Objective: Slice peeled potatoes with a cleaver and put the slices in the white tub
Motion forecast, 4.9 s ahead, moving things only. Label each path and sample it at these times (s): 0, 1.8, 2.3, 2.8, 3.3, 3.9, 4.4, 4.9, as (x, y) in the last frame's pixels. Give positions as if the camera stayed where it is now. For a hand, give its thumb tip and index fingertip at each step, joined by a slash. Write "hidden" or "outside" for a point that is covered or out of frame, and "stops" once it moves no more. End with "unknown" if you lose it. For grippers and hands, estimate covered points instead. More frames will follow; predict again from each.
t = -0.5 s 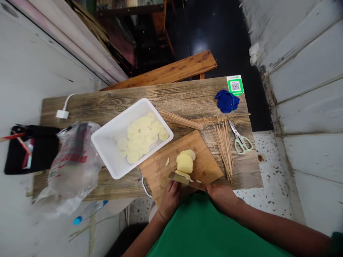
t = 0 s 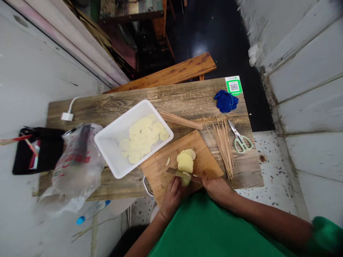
steel cleaver: (185, 176) hidden (191, 185) (187, 182) (183, 174) (191, 184) (186, 179) (181, 175)

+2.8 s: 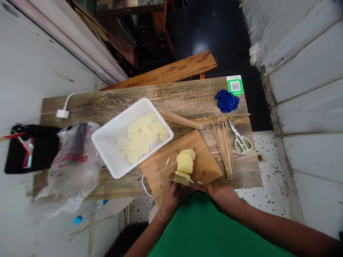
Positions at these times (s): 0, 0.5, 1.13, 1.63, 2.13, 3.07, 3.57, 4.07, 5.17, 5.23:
steel cleaver: (188, 183) (183, 175) (191, 185) (186, 180) (181, 175) (190, 184) hidden hidden (188, 185) (187, 184)
right hand: (212, 194)/(209, 192) (204, 183)/(201, 183) (219, 197)/(214, 196) unknown

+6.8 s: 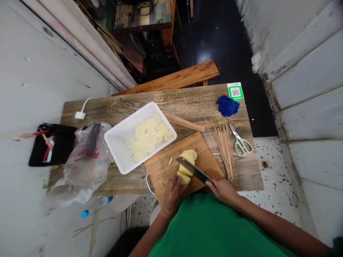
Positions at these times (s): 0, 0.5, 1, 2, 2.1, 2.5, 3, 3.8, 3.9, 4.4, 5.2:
steel cleaver: (193, 169) (205, 162) (198, 164) (177, 140) (178, 140) (178, 139) (173, 139) (166, 143) (165, 144) (181, 147) (191, 189)
stack of potato slices: (188, 161) (187, 163) (183, 159) (155, 129) (158, 129) (158, 132) (152, 137) (149, 138) stops
left hand: (185, 186)/(182, 176) (185, 173)/(179, 153) (183, 168)/(175, 146) (158, 137)/(153, 127) (157, 134)/(154, 126) (157, 139)/(157, 129) (144, 144)/(147, 135) (146, 146)/(153, 144) (143, 139)/(148, 133) (137, 147)/(135, 137) (181, 188)/(179, 182)
right hand: (207, 181)/(209, 186) (209, 174)/(216, 179) (202, 175)/(208, 182) (181, 157)/(191, 161) (182, 156)/(191, 161) (181, 154)/(191, 159) (177, 154)/(186, 157) (172, 157)/(178, 156) (171, 157)/(177, 156) (189, 163)/(197, 165) (216, 198)/(212, 196)

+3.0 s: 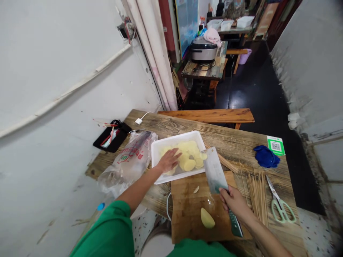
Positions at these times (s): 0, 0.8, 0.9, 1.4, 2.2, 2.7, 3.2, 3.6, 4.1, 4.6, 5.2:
steel cleaver: (214, 171) (206, 172) (206, 172) (220, 181) (212, 235) (212, 236) (213, 237) (217, 231) (217, 220) (216, 218) (214, 223)
left hand: (178, 162)/(182, 155) (180, 165)/(184, 165) (181, 158)/(185, 154) (178, 164)/(177, 155) (203, 228)/(202, 218) (204, 235)/(207, 231) (203, 234)/(206, 232) (205, 228)/(210, 222) (205, 212)/(199, 220) (204, 221)/(210, 214) (208, 229)/(213, 226)
right hand: (217, 188)/(224, 194) (209, 188)/(214, 190) (208, 188)/(213, 189) (227, 202)/(232, 208) outside outside/(238, 256) outside/(239, 256) outside/(239, 254) (239, 249)/(236, 251) (236, 245)/(234, 247) (237, 250)/(231, 243)

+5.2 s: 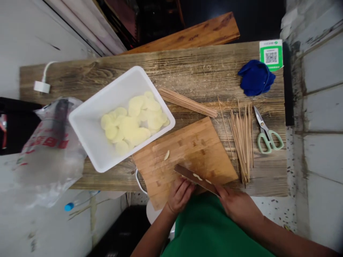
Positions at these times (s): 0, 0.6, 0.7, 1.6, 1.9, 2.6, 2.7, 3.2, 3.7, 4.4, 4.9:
steel cleaver: (196, 178) (196, 192) (197, 196) (200, 191) (201, 188) (200, 183) (199, 183) (191, 177) (189, 184) (201, 184) (186, 174)
peeled potato chunk: hidden hidden hidden hidden (189, 174) (187, 175) (186, 176) (185, 176) (188, 177) (187, 177) (186, 182)
right hand: (221, 196)/(216, 189) (235, 202)/(220, 190) (240, 204)/(223, 193) (242, 202)/(225, 191) (237, 202)/(227, 197) (235, 198)/(226, 195) (232, 197)/(225, 194) (222, 190)/(214, 184) (224, 197)/(216, 190) (234, 199)/(227, 198) (212, 183)/(208, 179)

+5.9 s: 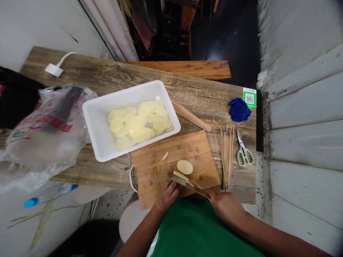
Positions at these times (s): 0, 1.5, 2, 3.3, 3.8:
steel cleaver: (188, 185) (186, 183) (179, 178) (178, 176) hidden
right hand: (214, 198)/(209, 197) (211, 196)/(207, 196) (203, 190)/(199, 188) (201, 186)/(198, 185) unknown

